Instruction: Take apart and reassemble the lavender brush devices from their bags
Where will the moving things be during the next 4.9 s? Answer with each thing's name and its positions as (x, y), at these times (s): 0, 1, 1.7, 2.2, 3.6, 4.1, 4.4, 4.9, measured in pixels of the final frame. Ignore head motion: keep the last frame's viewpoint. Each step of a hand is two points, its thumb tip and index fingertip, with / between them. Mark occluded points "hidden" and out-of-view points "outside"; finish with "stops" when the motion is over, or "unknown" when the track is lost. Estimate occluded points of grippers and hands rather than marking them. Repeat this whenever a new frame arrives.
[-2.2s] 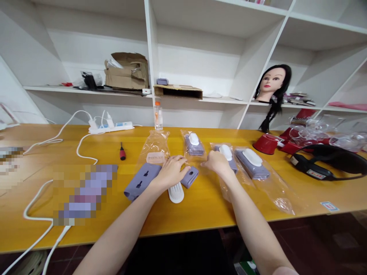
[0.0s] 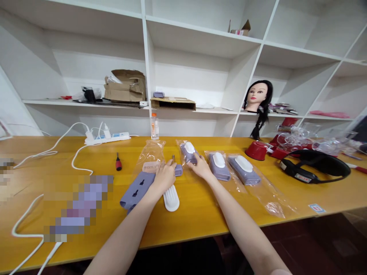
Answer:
lavender brush device with white oval brush: (189, 152) (189, 152) (189, 152) (189, 152) (166, 156) (152, 152) (150, 150) (145, 150)
clear plastic bag: (189, 154) (189, 154) (189, 154) (189, 154) (168, 164) (157, 157) (154, 155) (147, 153)
lavender shell with keyhole slots: (138, 191) (144, 189) (145, 186) stops
small white roller: (160, 181) (160, 181) (165, 176) (167, 173) hidden (162, 177) stops
left hand: (172, 171)/(177, 165) (152, 194)/(152, 172) (163, 176)/(163, 166) (171, 175)/(171, 164) (160, 152)/(167, 149) (143, 153)/(149, 148) (140, 152)/(149, 146) (136, 153)/(143, 144)
right hand: (189, 163)/(194, 153) (182, 166)/(181, 157) (184, 170)/(175, 161) (184, 167)/(179, 158) (181, 166)/(178, 161) (181, 170)/(180, 171) (170, 174)/(178, 167) (172, 174)/(178, 179)

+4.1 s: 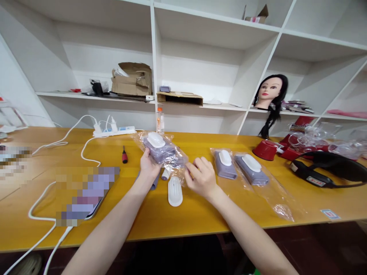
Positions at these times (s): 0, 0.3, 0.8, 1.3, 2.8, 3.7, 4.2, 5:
lavender brush device with white oval brush: (158, 147) (156, 145) (151, 145) (151, 145) (179, 149) (209, 134) (176, 155) (179, 158)
clear plastic bag: (163, 152) (161, 150) (154, 148) (156, 149) (144, 135) (198, 150) stops
left hand: (149, 148)/(156, 142) (147, 146)/(155, 140) (142, 147)/(149, 139) (141, 146)/(148, 140) (134, 136)/(138, 132) unknown
right hand: (188, 166)/(186, 167) (175, 169)/(184, 163) (177, 170)/(183, 175) (176, 181)/(175, 186) (196, 154)/(197, 151) (223, 143)/(223, 144) (194, 161)/(194, 155) (193, 164)/(193, 165)

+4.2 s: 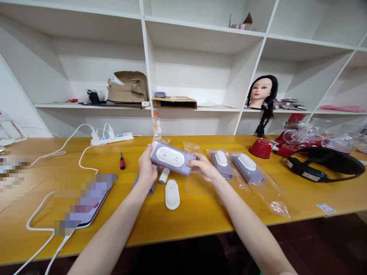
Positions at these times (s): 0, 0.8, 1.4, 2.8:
lavender brush device with white oval brush: (171, 158) (174, 161) (184, 144) (172, 194)
left hand: (151, 144)/(154, 146) (123, 144)/(130, 147) (181, 169)/(182, 171) unknown
right hand: (189, 163)/(188, 158) (187, 166)/(188, 167) (192, 155)/(192, 154) (185, 158)/(184, 166)

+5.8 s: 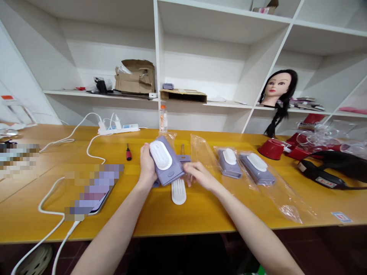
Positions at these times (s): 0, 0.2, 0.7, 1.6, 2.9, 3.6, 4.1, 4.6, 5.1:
lavender brush device with white oval brush: (169, 168) (167, 160) (167, 162) (168, 160) (170, 156) (174, 153) (185, 143) stops
right hand: (181, 166)/(180, 173) (175, 177)/(176, 170) (174, 184)/(175, 171) (174, 184)/(174, 172) (180, 175)/(177, 172) (181, 172)/(187, 170) (185, 160)/(187, 160) (188, 158)/(186, 160) (188, 159)/(186, 160)

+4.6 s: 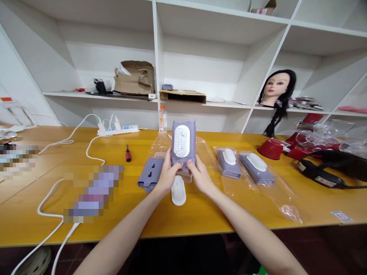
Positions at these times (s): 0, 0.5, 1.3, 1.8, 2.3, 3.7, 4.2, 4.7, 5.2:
lavender brush device with white oval brush: (183, 144) (184, 144) (192, 151) (196, 151) (193, 151) (201, 155) (207, 152) (199, 161) (199, 160)
left hand: (183, 162)/(176, 144) (183, 165)/(178, 145) (182, 167)/(182, 163) (183, 160)/(187, 159) (190, 169)/(184, 158) (184, 167)/(184, 157) (188, 165)/(182, 147) (191, 182)/(194, 171) (197, 184)/(199, 169)
right hand: (188, 159)/(185, 160) (188, 160)/(186, 161) (201, 151)/(192, 152) (197, 151)/(200, 148) (188, 159)/(195, 149) (192, 159)/(194, 153) (202, 156)/(202, 146) (206, 165)/(192, 155) (207, 160)/(195, 151)

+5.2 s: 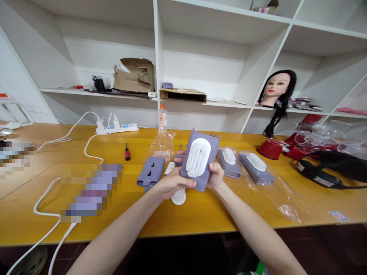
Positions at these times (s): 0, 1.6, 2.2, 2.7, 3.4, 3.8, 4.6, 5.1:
lavender brush device with white oval brush: (200, 160) (191, 171) (201, 162) (206, 160) (194, 151) (195, 152) (194, 149) (185, 159)
right hand: (208, 160)/(195, 150) (198, 189)/(183, 157) (221, 143)/(198, 143) (223, 143)/(199, 142) (215, 142)/(209, 134) (214, 142)/(206, 136) (196, 150)/(205, 137) (190, 150)/(194, 137)

